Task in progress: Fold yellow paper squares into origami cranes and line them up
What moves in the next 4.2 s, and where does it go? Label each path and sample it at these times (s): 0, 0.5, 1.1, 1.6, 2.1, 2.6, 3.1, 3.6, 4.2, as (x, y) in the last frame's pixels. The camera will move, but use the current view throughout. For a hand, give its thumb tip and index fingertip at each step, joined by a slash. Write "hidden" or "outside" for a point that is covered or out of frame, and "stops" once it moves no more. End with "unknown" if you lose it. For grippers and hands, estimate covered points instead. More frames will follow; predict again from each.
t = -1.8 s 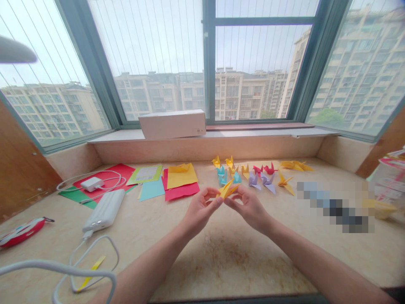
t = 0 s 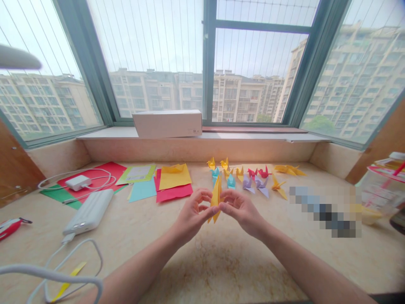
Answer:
partly folded yellow origami paper: (216, 198) (216, 197) (215, 196) (217, 198) (216, 199) (216, 198) (214, 199) (216, 205) (214, 207)
left hand: (219, 207)/(214, 201) (212, 199)/(216, 194) (215, 201)/(217, 197) (215, 201)/(213, 189) (212, 198)/(212, 197) (212, 196)/(213, 192) (213, 199)/(214, 196) (212, 197)/(208, 191) (221, 208)/(220, 206)
right hand: (219, 206)/(219, 201) (224, 199)/(218, 197) (221, 201)/(220, 185) (221, 198)/(221, 194) (224, 198)/(222, 197) (224, 194)/(222, 192) (223, 199)/(218, 197) (222, 202)/(218, 202) (221, 200)/(220, 198)

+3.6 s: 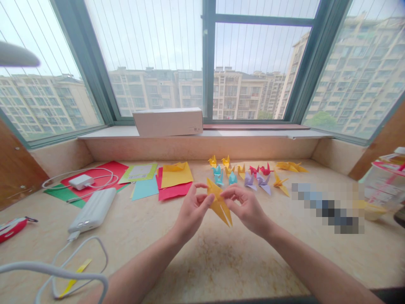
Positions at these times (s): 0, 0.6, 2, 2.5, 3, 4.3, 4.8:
partly folded yellow origami paper: (218, 202) (216, 204) (221, 219) stops
left hand: (215, 195)/(210, 189) (223, 205)/(222, 203) (213, 214)/(216, 215) (215, 214)/(217, 219) (214, 219)/(218, 224) (211, 219)/(215, 220) (212, 220)/(210, 229)
right hand: (224, 199)/(220, 199) (223, 198)/(222, 196) (223, 211)/(220, 213) (224, 213)/(221, 218) (230, 221)/(226, 228) (233, 217)/(227, 224) (237, 217)/(232, 227)

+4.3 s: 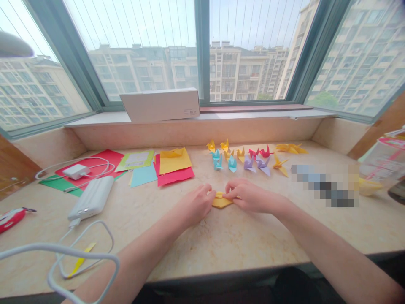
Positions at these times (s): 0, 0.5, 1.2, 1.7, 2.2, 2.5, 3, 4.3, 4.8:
partly folded yellow origami paper: (220, 200) (220, 201) (218, 195) (219, 195) (219, 196) (219, 196) (218, 197) (219, 195) (216, 192)
left hand: (210, 202)/(214, 202) (211, 203)/(210, 210) unknown
right hand: (232, 199)/(226, 205) (235, 199)/(231, 208) (222, 202)/(220, 205) (223, 197)/(223, 201) (223, 196)/(226, 199) (223, 196)/(225, 197) (224, 195)/(221, 195) (227, 202)/(220, 205) unknown

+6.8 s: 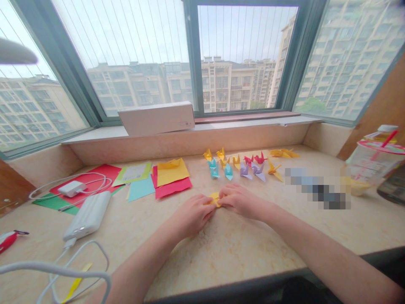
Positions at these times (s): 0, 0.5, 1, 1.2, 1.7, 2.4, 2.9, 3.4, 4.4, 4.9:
right hand: (221, 206)/(219, 208) (220, 203)/(220, 206) (218, 205)/(218, 207) (218, 207)/(217, 208) (217, 206)/(219, 208) (221, 201)/(225, 206) (221, 199)/(227, 206) (220, 199)/(226, 205) (224, 200)/(223, 199) (221, 192)/(219, 195)

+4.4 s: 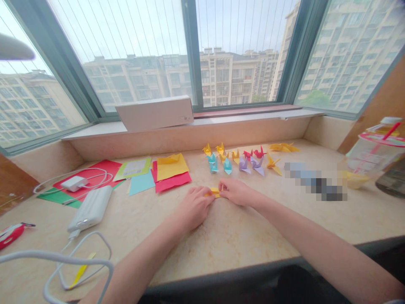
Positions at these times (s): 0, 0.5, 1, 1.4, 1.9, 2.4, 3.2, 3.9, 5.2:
left hand: (210, 203)/(217, 202) (211, 203)/(218, 202) (213, 194)/(214, 193) (213, 196)/(216, 196) (212, 193)/(214, 199) (205, 194)/(211, 194) (211, 196)/(215, 199) (209, 197)/(212, 197) (212, 199)/(214, 202)
right hand: (222, 193)/(221, 193) (220, 186)/(217, 189) (216, 190)/(214, 191) (218, 193)/(213, 196) (222, 196)/(214, 198) (220, 197)/(214, 197) (220, 200)/(214, 198) stops

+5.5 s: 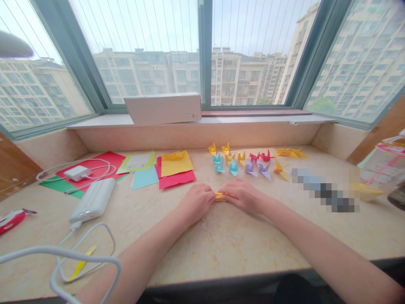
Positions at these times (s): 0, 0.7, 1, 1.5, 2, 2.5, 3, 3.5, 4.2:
partly folded yellow origami paper: (220, 197) (221, 197) (220, 197) (220, 197) (212, 179) (221, 183) (218, 184) (221, 183) (218, 178)
right hand: (224, 198)/(220, 198) (222, 193)/(222, 197) (221, 197)/(222, 199) (222, 194)/(222, 197) (228, 176)/(227, 166) (221, 184)/(224, 184) (219, 187)/(219, 186) (223, 184)/(223, 187) (222, 184)/(217, 179)

